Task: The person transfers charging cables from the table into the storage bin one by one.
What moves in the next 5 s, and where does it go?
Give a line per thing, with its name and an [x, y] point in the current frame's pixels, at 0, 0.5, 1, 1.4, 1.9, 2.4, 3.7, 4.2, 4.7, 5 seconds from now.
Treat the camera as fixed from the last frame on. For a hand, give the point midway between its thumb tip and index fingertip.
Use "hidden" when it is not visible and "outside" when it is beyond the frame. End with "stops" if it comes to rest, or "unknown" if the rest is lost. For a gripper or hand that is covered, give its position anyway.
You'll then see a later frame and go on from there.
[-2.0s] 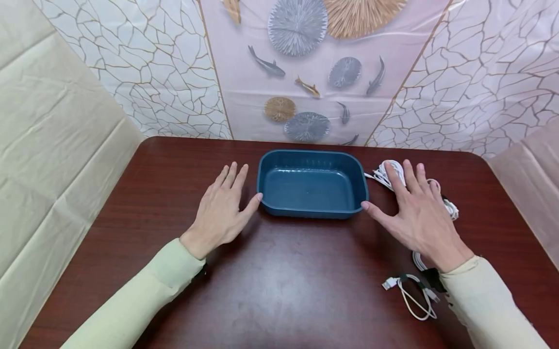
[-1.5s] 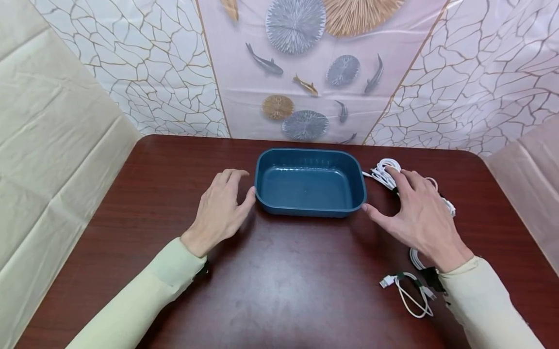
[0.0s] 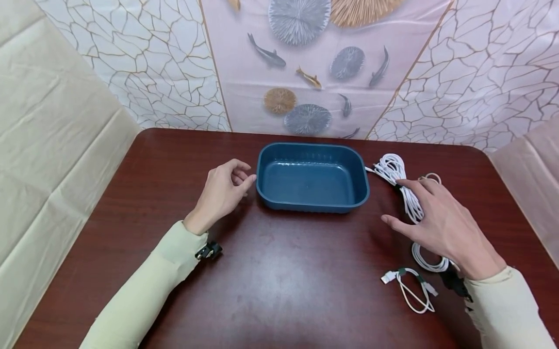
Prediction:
right hand: [394, 199] [394, 205] [395, 212] [401, 224] [403, 242] [404, 252] [407, 266] stops

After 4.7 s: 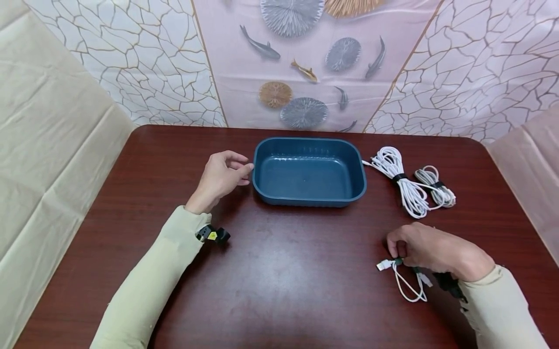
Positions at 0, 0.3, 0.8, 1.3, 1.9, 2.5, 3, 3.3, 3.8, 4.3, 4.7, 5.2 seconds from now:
short white USB cable with green tie: [407, 276] [407, 276] [406, 273] [403, 270] [404, 263] [401, 254] [398, 249] [397, 246] [395, 241] [393, 237] [389, 233] [384, 227]
right hand: [406, 261] [405, 260] [405, 256] [401, 254] [403, 245] [404, 237] [400, 233] [398, 230] [398, 225] [396, 222] [393, 218] [390, 213]

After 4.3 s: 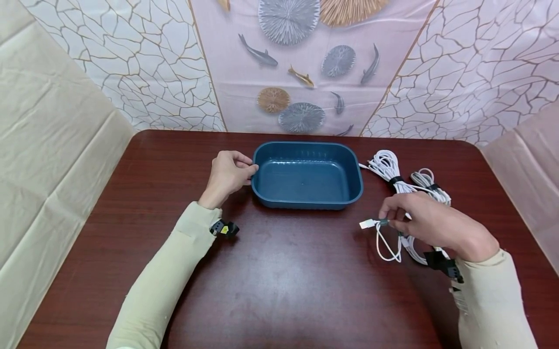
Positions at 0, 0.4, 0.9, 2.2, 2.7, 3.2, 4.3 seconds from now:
short white USB cable with green tie: [389, 238] [385, 234] [380, 228] [369, 210] [361, 201] [358, 196] [355, 182]
right hand: [391, 223] [388, 219] [386, 214] [377, 195] [372, 186] [370, 181] [370, 170]

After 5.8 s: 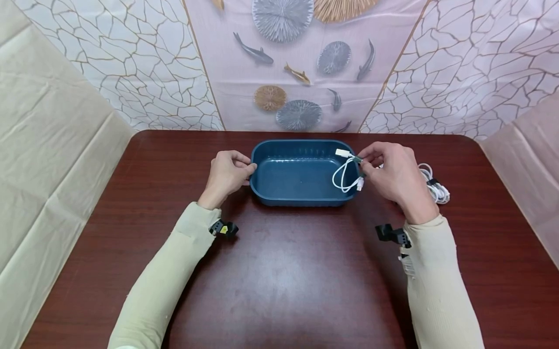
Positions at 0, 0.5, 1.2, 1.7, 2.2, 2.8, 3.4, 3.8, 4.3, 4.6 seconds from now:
short white USB cable with green tie: [348, 171] [343, 170] [338, 172] [336, 172] [334, 173] [334, 173] [333, 174] [333, 175] stops
right hand: [365, 160] [361, 160] [355, 162] [354, 161] [352, 162] [351, 163] [351, 164] [349, 165] stops

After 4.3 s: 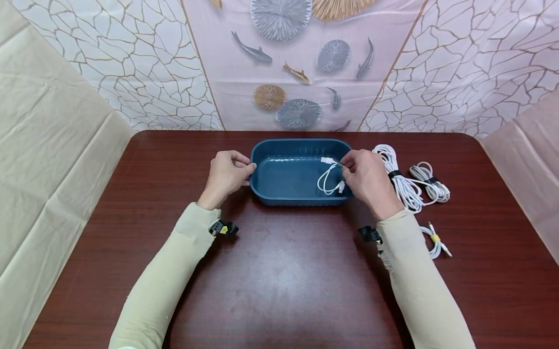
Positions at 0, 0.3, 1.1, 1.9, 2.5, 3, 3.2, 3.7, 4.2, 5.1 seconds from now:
short white USB cable with green tie: [331, 175] [330, 176] [328, 178] [327, 181] [327, 182] [327, 184] [327, 183] [326, 184] stops
right hand: [347, 165] [346, 166] [344, 167] [342, 170] [341, 170] [340, 171] [340, 172] [340, 174] stops

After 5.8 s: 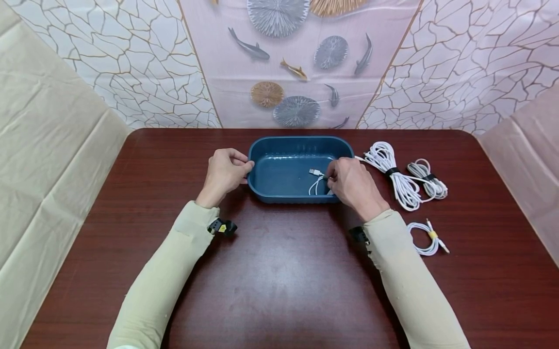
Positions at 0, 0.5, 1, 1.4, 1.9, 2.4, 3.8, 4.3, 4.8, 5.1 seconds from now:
right hand: [335, 180] [335, 179] [336, 180] [337, 181] [338, 183] [344, 180] [359, 183] [362, 188] [371, 194] [374, 195]

